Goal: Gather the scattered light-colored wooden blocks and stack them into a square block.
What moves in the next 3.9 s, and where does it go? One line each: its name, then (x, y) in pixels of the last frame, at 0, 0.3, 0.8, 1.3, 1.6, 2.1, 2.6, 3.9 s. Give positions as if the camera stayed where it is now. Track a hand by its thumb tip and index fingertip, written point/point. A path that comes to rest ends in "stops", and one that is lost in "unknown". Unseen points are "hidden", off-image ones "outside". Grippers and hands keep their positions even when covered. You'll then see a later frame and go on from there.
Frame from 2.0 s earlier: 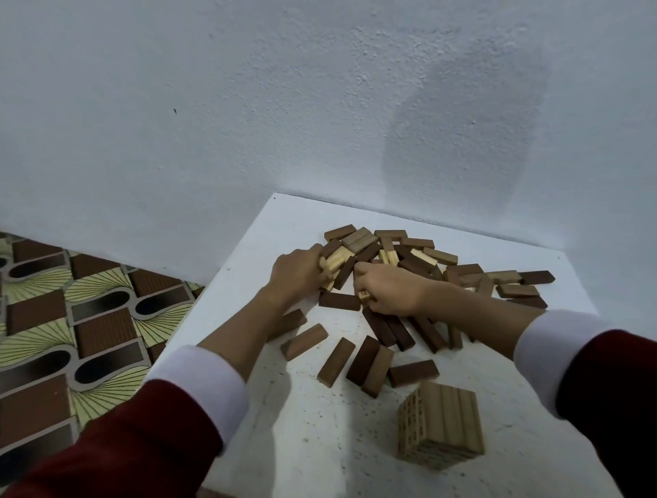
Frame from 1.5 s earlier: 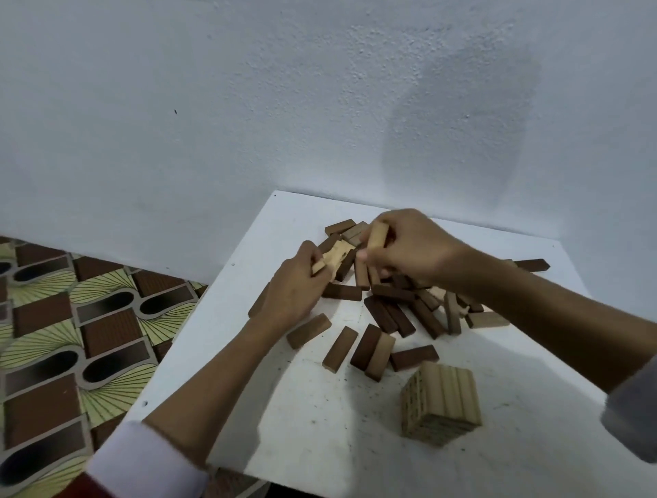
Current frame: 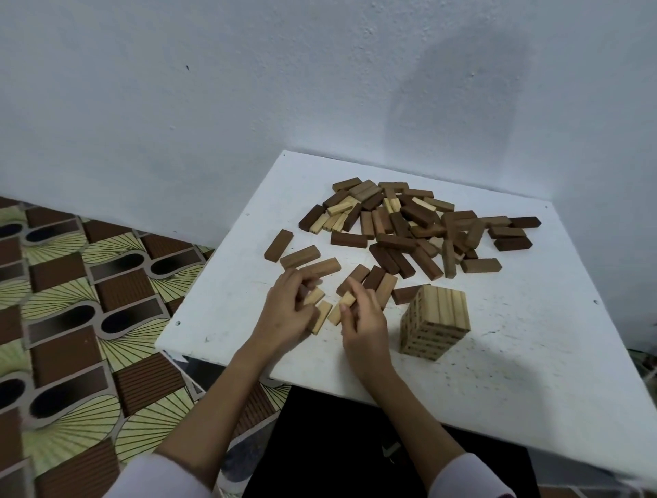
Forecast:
set of three light wooden blocks: (323, 311) (324, 308) (330, 309) (329, 311) (329, 312) (329, 312) (329, 311) (455, 300)
left hand: (315, 306)/(323, 282) (315, 318)/(328, 278) (337, 330)/(337, 272) (334, 328)/(338, 267) (334, 328)/(336, 267) (333, 327)/(336, 266) (335, 329)/(339, 266) (462, 322)/(474, 241)
right hand: (343, 300)/(341, 280) (341, 309)/(344, 296) (345, 309)/(347, 308) (364, 315)/(352, 309) (362, 315)/(350, 308) (361, 316)/(350, 307) (362, 318)/(350, 307) (459, 324)/(469, 268)

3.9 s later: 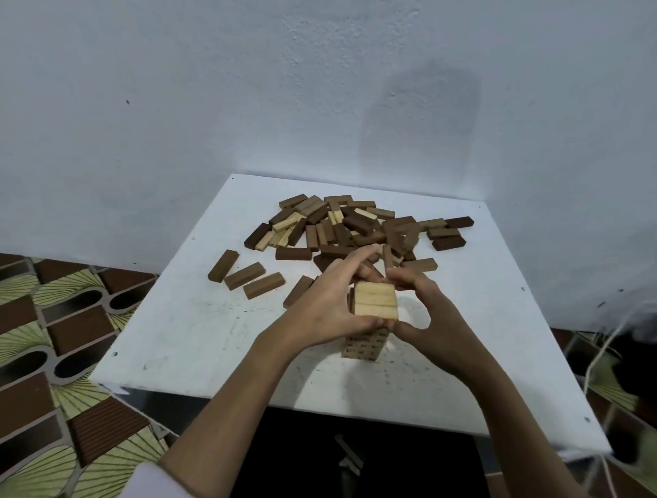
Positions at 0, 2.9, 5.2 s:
left hand: (384, 319)/(385, 243) (361, 320)/(375, 289) unknown
right hand: (384, 322)/(385, 269) (413, 302)/(390, 277) unknown

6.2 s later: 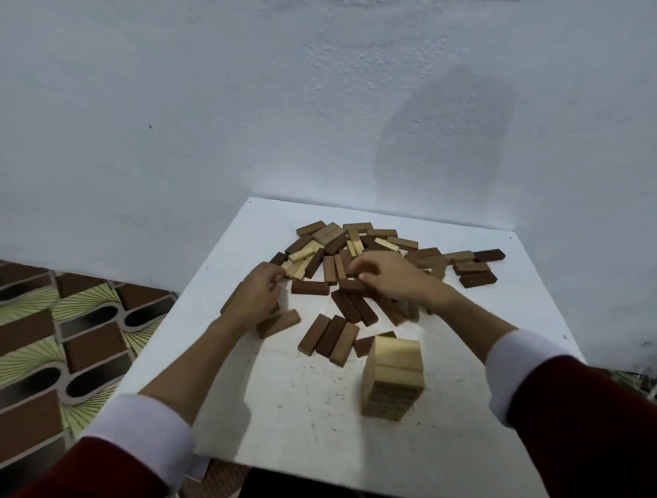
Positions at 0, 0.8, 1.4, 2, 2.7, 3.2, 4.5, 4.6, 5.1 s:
set of three light wooden blocks: (297, 268) (302, 271) (307, 281) (307, 268) (275, 357) (281, 359) (279, 374) (278, 374) (282, 336)
left hand: (276, 279)/(286, 272) (290, 284)/(292, 272) (303, 292)/(300, 278) (316, 284)/(311, 251) (283, 374)/(277, 336) (280, 379)/(276, 332) (281, 395)/(286, 333) (281, 394)/(286, 332) (280, 360)/(279, 278)
right hand: (359, 270)/(347, 266) (317, 265)/(293, 247) (319, 272)/(307, 269) (343, 245)/(345, 233) (286, 365)/(290, 353) (307, 371)/(297, 351) (280, 398)/(285, 343) (278, 395)/(285, 343) (285, 359)/(289, 285)

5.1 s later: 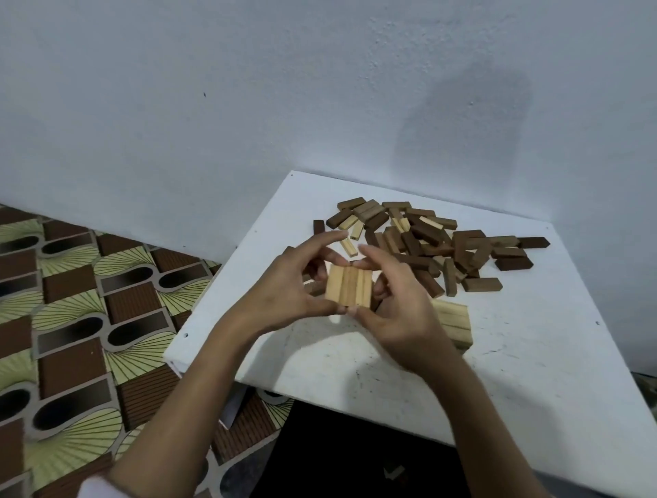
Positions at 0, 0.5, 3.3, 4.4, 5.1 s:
set of three light wooden blocks: (349, 286) (458, 312) (454, 317) stops
left hand: (344, 309)/(348, 235) (461, 334)/(462, 251) (451, 316)/(433, 284) (442, 332)/(427, 282) (432, 360)/(425, 286)
right hand: (349, 308)/(357, 243) (454, 338)/(471, 270) (468, 316)/(465, 290) (458, 333)/(470, 288) (469, 339)/(476, 289)

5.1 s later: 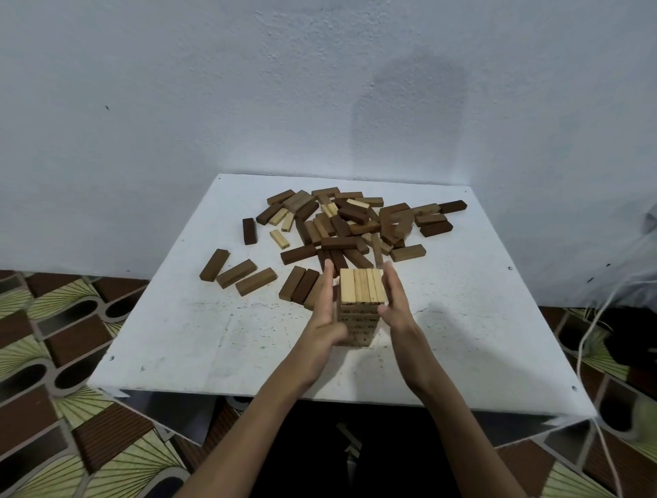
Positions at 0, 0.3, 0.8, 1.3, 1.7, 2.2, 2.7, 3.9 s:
set of three light wooden blocks: hidden hidden (281, 215) (282, 211) (288, 212) (289, 211) (288, 208) (252, 299)
left hand: (351, 330)/(337, 263) (303, 308)/(298, 246) (269, 246)/(280, 236) (281, 226)/(274, 224) (292, 214)/(279, 204) (287, 217)/(283, 211) (288, 211)/(285, 204) (257, 289)/(252, 291)
right hand: (376, 302)/(384, 257) (409, 264)/(399, 244) (356, 224)/(341, 222) (342, 228)/(333, 223) (338, 228)/(331, 221) (337, 227)/(331, 218) (361, 207)/(349, 187) (279, 302)/(268, 299)

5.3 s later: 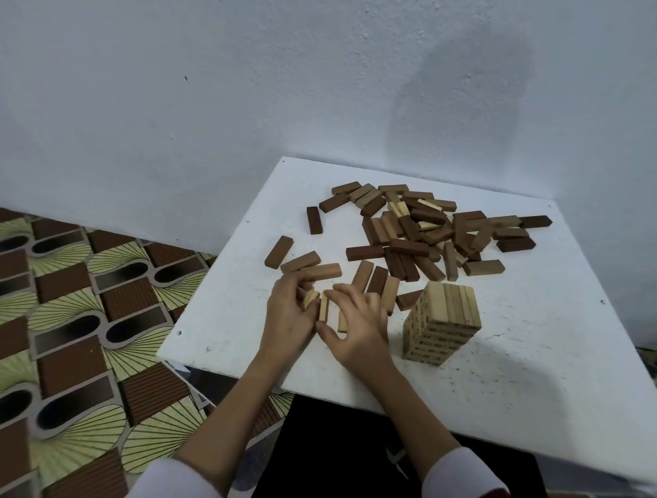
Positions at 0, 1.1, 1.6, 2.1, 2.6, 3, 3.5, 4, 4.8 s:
set of three light wooden blocks: (323, 308) (331, 311) (337, 308) stops
left hand: (316, 298)/(317, 277) (332, 303)/(328, 290) (346, 326)/(339, 275) stops
right hand: (317, 319)/(323, 292) (351, 324)/(340, 303) (355, 320)/(352, 295) (368, 315)/(356, 297) (367, 311)/(355, 301) stops

